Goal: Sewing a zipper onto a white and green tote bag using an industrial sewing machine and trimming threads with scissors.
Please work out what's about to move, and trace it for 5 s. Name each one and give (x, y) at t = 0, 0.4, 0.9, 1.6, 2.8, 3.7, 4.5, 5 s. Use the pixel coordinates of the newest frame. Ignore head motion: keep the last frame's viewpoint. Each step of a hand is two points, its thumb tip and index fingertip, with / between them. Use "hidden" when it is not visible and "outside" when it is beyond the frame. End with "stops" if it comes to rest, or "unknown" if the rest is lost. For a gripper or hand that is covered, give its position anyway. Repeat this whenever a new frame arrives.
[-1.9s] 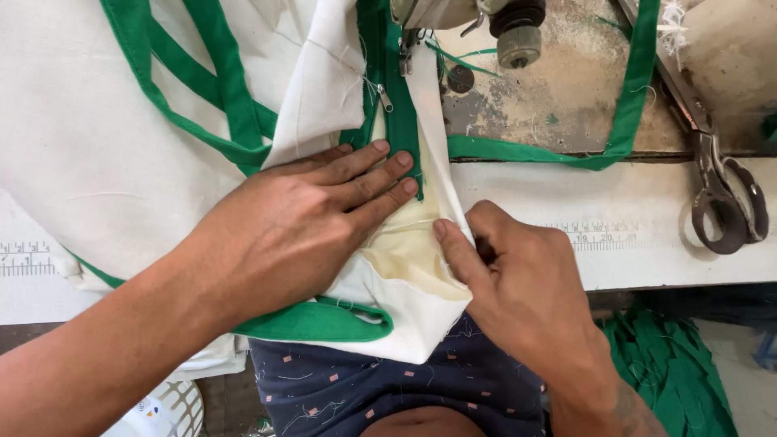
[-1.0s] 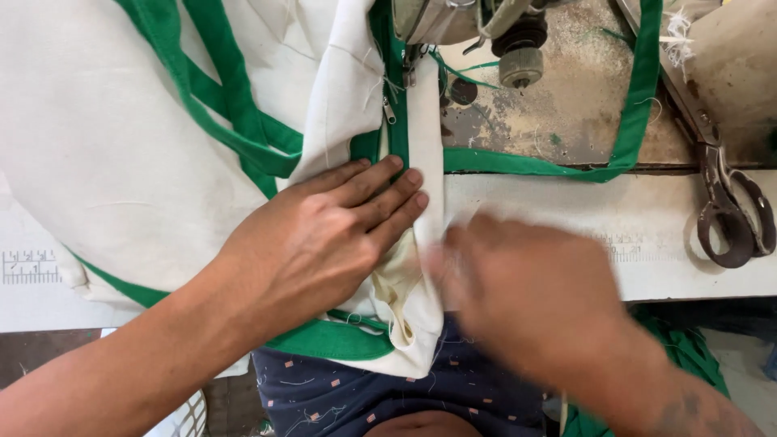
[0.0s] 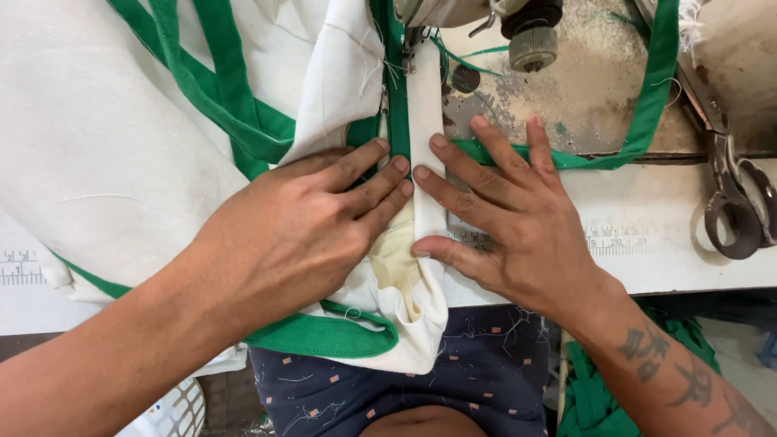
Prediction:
white tote bag with green straps and zipper: (243, 146) (241, 138) (252, 91) (226, 27) (211, 112) (257, 160) (245, 151) (242, 157)
left hand: (363, 228)/(412, 178) (371, 234)/(411, 189) (377, 179)/(404, 136) (365, 122)/(402, 89) (452, 205)/(434, 152) (389, 225)/(379, 220) (389, 219)/(408, 198) (381, 219)/(413, 182)
right hand: (414, 249)/(416, 170) (414, 263)/(414, 176) (418, 216)/(412, 131) (413, 151)/(420, 63) (374, 386)/(388, 346) (415, 201)/(460, 215) (425, 233)/(439, 226) (461, 203)/(469, 162)

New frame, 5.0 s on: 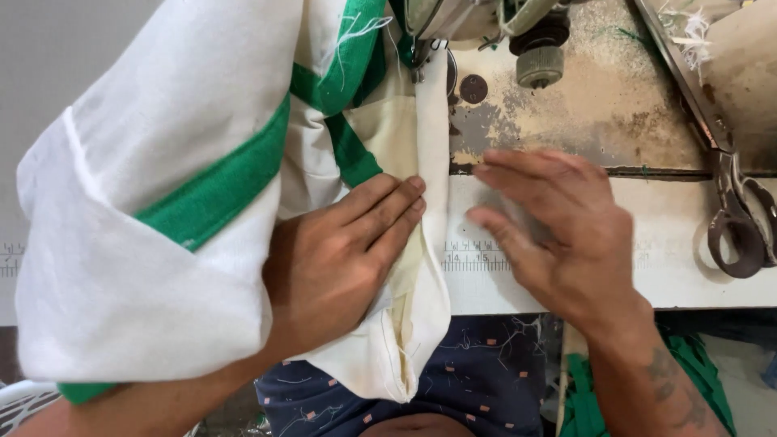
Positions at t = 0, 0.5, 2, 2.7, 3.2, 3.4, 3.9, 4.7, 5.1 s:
white tote bag with green straps and zipper: (255, 170) (256, 179) (251, 115) (368, 218) (252, 192) (263, 273) (264, 237) (239, 247) (239, 234)
left hand: (390, 234)/(422, 198) (403, 245)/(423, 205) (394, 206)/(420, 163) (404, 175)/(360, 162) (436, 367)/(466, 285) (284, 257)/(286, 148) (400, 309)/(378, 196) outside outside
right hand: (469, 219)/(478, 180) (424, 255)/(427, 185) (419, 214)/(414, 135) (435, 164)/(424, 99) outside/(429, 394) outside/(453, 415) outside/(532, 362) (452, 398)/(412, 391) (453, 356)/(450, 304)

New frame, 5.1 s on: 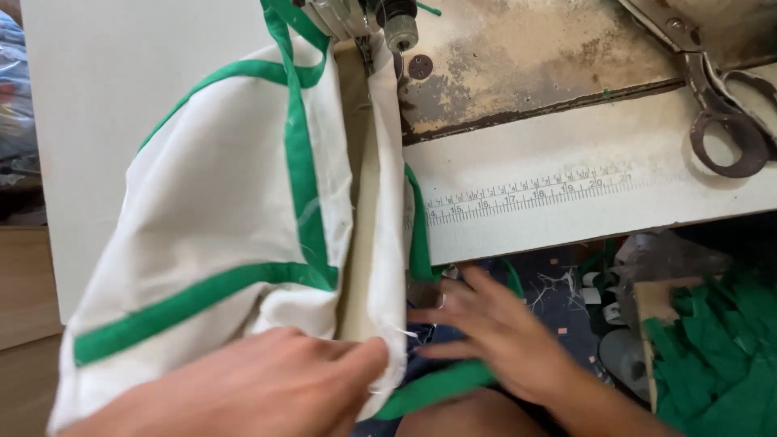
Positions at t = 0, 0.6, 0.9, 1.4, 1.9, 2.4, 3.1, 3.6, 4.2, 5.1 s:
white tote bag with green straps and zipper: (255, 218) (276, 227) (284, 238) (283, 262) (297, 252) (289, 243) (275, 252) (272, 240) (271, 240) (266, 205)
left hand: (361, 405)/(342, 398) (383, 386)/(376, 378) (367, 287)/(382, 172) (415, 197)/(405, 194) (382, 229)/(385, 174) (388, 225)/(389, 174) (377, 194)/(365, 161) (376, 170)/(373, 112) (364, 176)/(386, 129) (344, 128)/(377, 86)
right hand: (448, 301)/(457, 266) (417, 340)/(409, 281) (578, 243)/(555, 204) (443, 268)/(465, 250) (475, 266)/(510, 296) (439, 298)/(432, 306) (408, 197)/(386, 132) (398, 197)/(382, 104) (401, 198)/(379, 109) (398, 156)/(381, 58)

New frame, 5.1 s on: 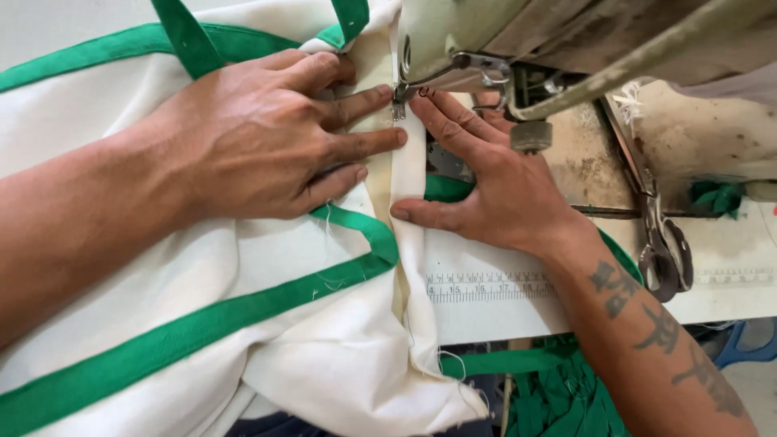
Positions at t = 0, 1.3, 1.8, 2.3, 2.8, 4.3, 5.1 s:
white tote bag with green straps and zipper: (218, 243) (257, 312) (257, 319) (261, 313) (268, 350) (256, 338) (267, 327)
left hand: (368, 176)/(413, 136) outside/(335, 423) (376, 299)/(306, 355) (414, 344)/(376, 295) outside (379, 402)/(363, 402) (380, 377)/(364, 377)
right hand: (404, 214)/(414, 100) (396, 335)/(420, 344) (421, 318)/(448, 339) (446, 300)/(435, 297) (411, 275)/(434, 311) outside outside/(396, 422)

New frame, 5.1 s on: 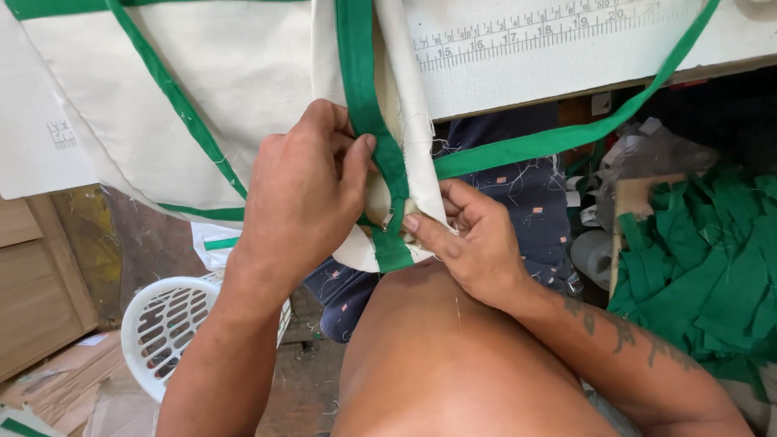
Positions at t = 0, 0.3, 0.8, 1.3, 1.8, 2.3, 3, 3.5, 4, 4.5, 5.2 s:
white tote bag with green straps and zipper: (243, 97) (241, 92) (239, 92) (235, 91) (226, 75) (215, 73) (192, 25) (171, 3) (180, 8) outside outside
left hand: (362, 141)/(348, 145) (367, 144)/(350, 146) (370, 139)/(352, 141) (350, 53)/outside (381, 62)/outside (387, 61)/outside (376, 58)/outside (379, 40)/outside (378, 51)/outside (348, 7)/outside outside
right hand: (411, 219)/(413, 209) (428, 192)/(436, 224) (409, 193)/(416, 215) (418, 193)/(417, 209) (414, 196)/(426, 233) (416, 198)/(430, 231) (391, 26)/(426, 43) (380, 3)/outside (370, 3)/outside (372, 6)/outside (381, 4)/outside

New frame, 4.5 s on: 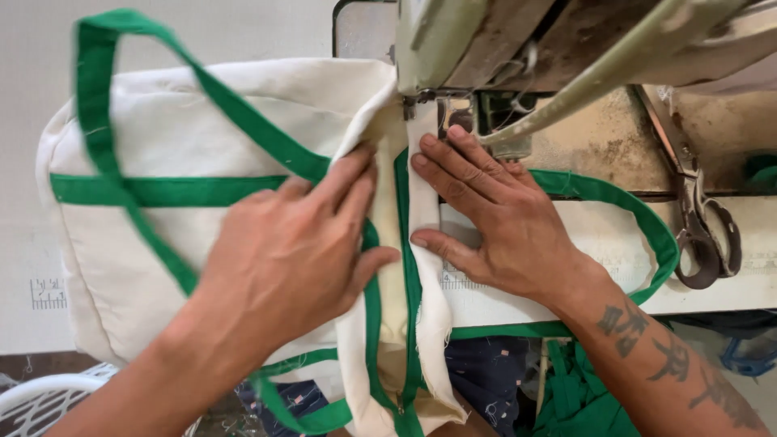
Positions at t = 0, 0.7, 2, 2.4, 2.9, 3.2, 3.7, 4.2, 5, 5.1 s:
white tote bag with green straps and zipper: (243, 218) (241, 218) (245, 216) (245, 196) (235, 193) (241, 210) (257, 227) (254, 269) (306, 410) (317, 425)
left hand: (407, 256)/(378, 167) (405, 242)/(385, 201) (411, 251)/(403, 175) (405, 235)/(399, 155) (402, 214)/(396, 136) (399, 216)/(401, 140) (366, 288)/(364, 236) (389, 325)/(409, 287) outside outside
right hand: (415, 237)/(416, 159) (425, 240)/(417, 163) (417, 234)/(412, 168) (418, 217)/(414, 146) (471, 197)/(482, 132) (765, 179)/outside (449, 371)/(464, 388) (430, 377)/(460, 412) (701, 247)/(745, 222) (669, 252)/(737, 201)

